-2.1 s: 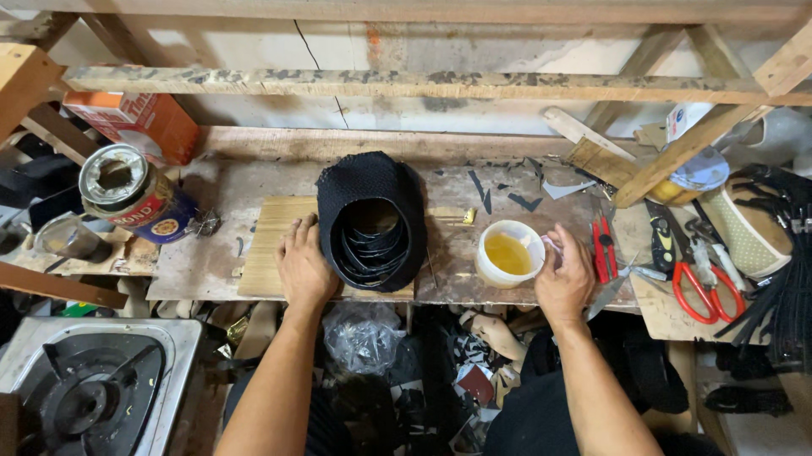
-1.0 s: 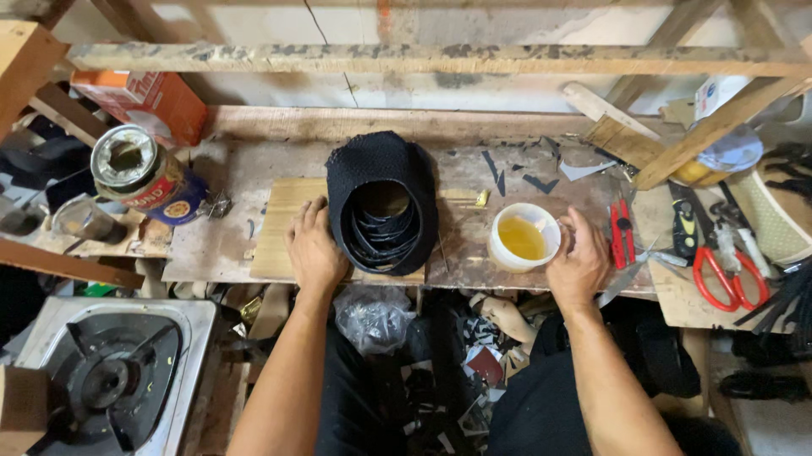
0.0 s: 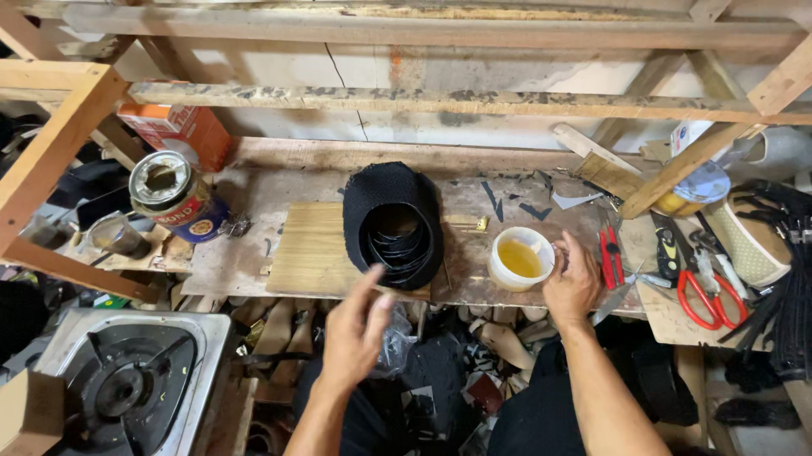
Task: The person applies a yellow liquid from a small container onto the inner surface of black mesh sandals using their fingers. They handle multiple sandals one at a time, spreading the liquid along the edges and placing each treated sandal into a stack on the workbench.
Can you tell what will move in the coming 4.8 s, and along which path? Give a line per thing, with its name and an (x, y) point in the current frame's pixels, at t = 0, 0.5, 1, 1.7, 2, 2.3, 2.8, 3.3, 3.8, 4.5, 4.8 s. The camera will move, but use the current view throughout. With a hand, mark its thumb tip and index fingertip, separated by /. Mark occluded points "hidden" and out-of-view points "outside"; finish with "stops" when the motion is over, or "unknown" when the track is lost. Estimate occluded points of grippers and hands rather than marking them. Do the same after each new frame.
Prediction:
black mesh sandal upper: (393, 219) (403, 238) (373, 356) (386, 388) (428, 386) (408, 395) (426, 395) (416, 380) (410, 384) (430, 391) (425, 389)
left hand: (379, 294)/(371, 267) (370, 271)/(362, 282) (347, 281)/(352, 269) (404, 330)/(416, 327) (416, 325)/(427, 324) (415, 328)/(424, 324) (432, 336)/(447, 330) (405, 322)/(411, 309) (398, 327)/(406, 321) (420, 332)/(434, 328) (416, 324)/(426, 322)
right hand: (554, 243)/(564, 222) (583, 236)/(600, 216) (560, 316)/(571, 296) (499, 276)/(513, 252) (508, 275)/(524, 270) (498, 341)/(489, 317) (488, 350)/(471, 337) (516, 284)/(512, 265) (517, 275)/(529, 271) (490, 355)/(462, 340) (491, 359)/(465, 350)

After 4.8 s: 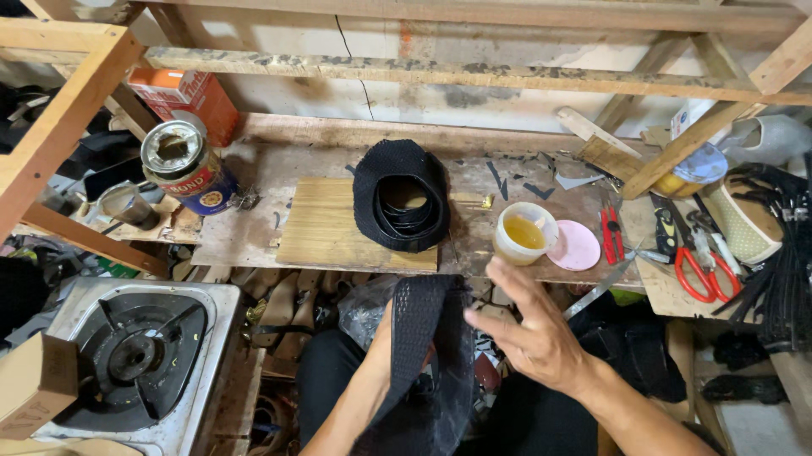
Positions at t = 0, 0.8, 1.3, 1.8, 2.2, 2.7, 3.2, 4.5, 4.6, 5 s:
black mesh sandal upper: (428, 361) (419, 362) (426, 365) (424, 371) (426, 365) (390, 381) (403, 345) (413, 353) (410, 358) (401, 350)
left hand: (421, 298)/(430, 296) (411, 300)/(412, 295) (424, 303)/(419, 299) (434, 306)/(436, 298) (413, 292)/(419, 288) (416, 317)/(427, 316) (428, 270)/(438, 266) (444, 295)/(461, 295) (442, 305)/(457, 307) (431, 303)/(445, 301)
right hand: (496, 327)/(472, 315) (498, 255)/(516, 233) (487, 328)/(473, 305) (490, 335)/(466, 327) (473, 345)/(463, 305) (508, 255)/(523, 249) (509, 267)/(513, 256) (475, 344)/(493, 275) (475, 345)/(482, 283) (501, 264)/(518, 236)

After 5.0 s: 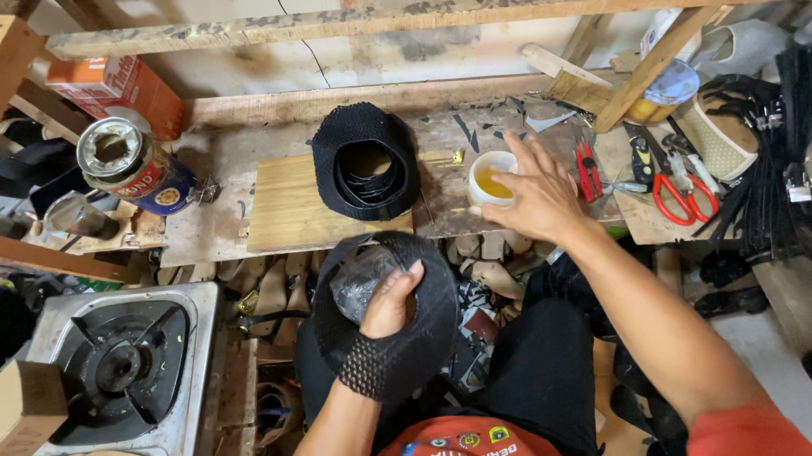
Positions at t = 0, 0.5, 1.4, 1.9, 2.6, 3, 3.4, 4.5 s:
black mesh sandal upper: (391, 319) (389, 305) (398, 317) (393, 316) (403, 313) (394, 305) (405, 289) (402, 279)
left hand: (415, 268)/(429, 264) (411, 249)/(427, 245) (415, 262)/(434, 257) (423, 275)/(437, 279) (431, 276)/(450, 273) (420, 262)/(434, 261) (423, 263)/(440, 274) (428, 260)/(448, 269)
right hand: (481, 218)/(494, 187) (489, 262)/(478, 240) (455, 309)/(448, 239) (483, 217)/(494, 181) (479, 286)/(456, 263) (486, 284)/(459, 272) (469, 286)/(458, 244) (494, 252)/(466, 234)

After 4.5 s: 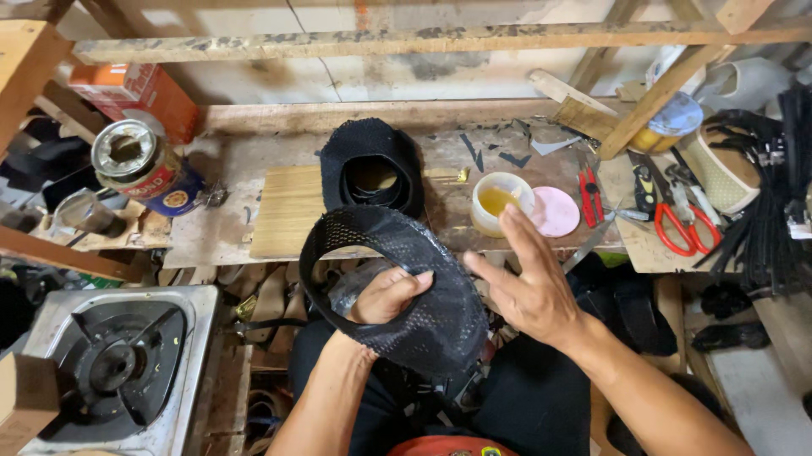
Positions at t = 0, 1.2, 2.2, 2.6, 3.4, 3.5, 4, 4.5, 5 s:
black mesh sandal upper: (400, 294) (381, 314) (368, 315) (362, 309) (373, 328) (373, 330) (371, 335) (370, 326) (381, 338)
left hand: (427, 277)/(445, 286) (418, 288)/(399, 319) (410, 272)/(423, 295) (415, 270)/(430, 275) (435, 295)/(455, 288) (435, 297)/(455, 292) (421, 284)/(437, 303) (421, 285)/(446, 285) (396, 269)/(406, 287)
right hand: (492, 272)/(465, 253) (485, 303)/(465, 296) (492, 234)/(499, 215) (495, 277)/(488, 253) (496, 279)/(466, 266) (491, 276)/(467, 261) (503, 239)/(508, 219) (488, 291)/(471, 269) (505, 236)/(510, 215)

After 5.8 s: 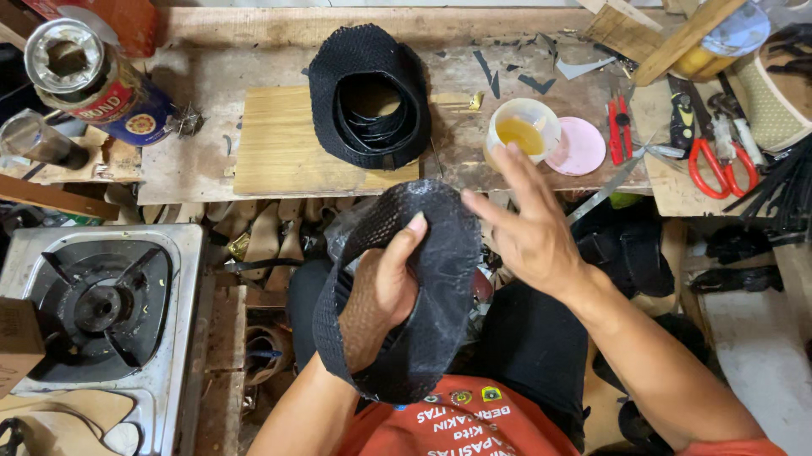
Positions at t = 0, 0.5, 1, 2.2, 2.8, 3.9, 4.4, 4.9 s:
black mesh sandal upper: (403, 289) (406, 299) (394, 274) (421, 276) (416, 268) (420, 265) (423, 263) (420, 258)
left hand: (416, 230)/(430, 214) (433, 237)/(456, 231) (390, 219)/(403, 209) (433, 228)/(440, 217) (425, 227)/(434, 214) (429, 218)/(438, 208) (440, 228)/(454, 232) (437, 222)/(456, 227)
right hand: (503, 220)/(468, 199) (492, 217)/(452, 201) (491, 177)/(515, 141) (473, 241)/(467, 186) (510, 168)/(523, 160) (492, 255)/(476, 228) (496, 172)/(513, 132) (498, 235)/(488, 214)

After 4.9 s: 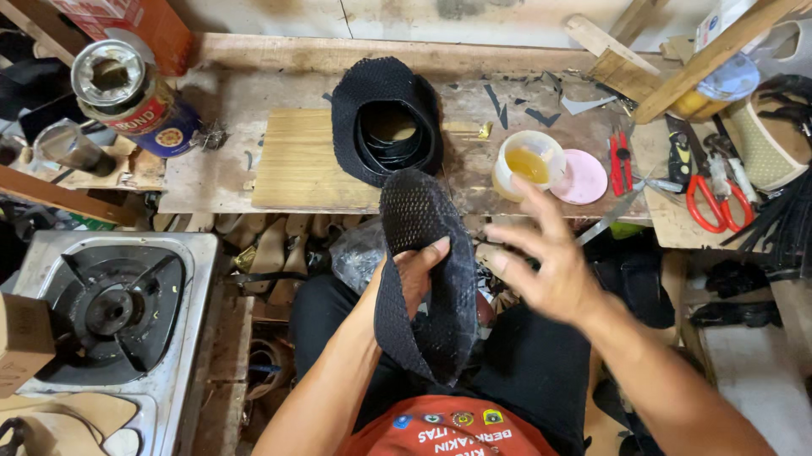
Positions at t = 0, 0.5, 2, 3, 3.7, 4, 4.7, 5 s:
black mesh sandal upper: (426, 276) (427, 281) (411, 275) (409, 266) (384, 273) (399, 261) (396, 279) (392, 285)
left hand: (444, 242)/(462, 248) (455, 249)/(474, 264) (443, 253)/(458, 263) (448, 268)/(459, 266) (420, 249)/(428, 260) (441, 244)/(456, 241) (448, 248)/(455, 256) (445, 246)/(456, 242)
right hand: (502, 257)/(494, 236) (503, 270)/(480, 257) (483, 279)/(475, 249) (480, 278)/(482, 224) (518, 196)/(532, 190) (488, 287)/(476, 252) (481, 280)/(485, 238) (492, 275)/(483, 250)

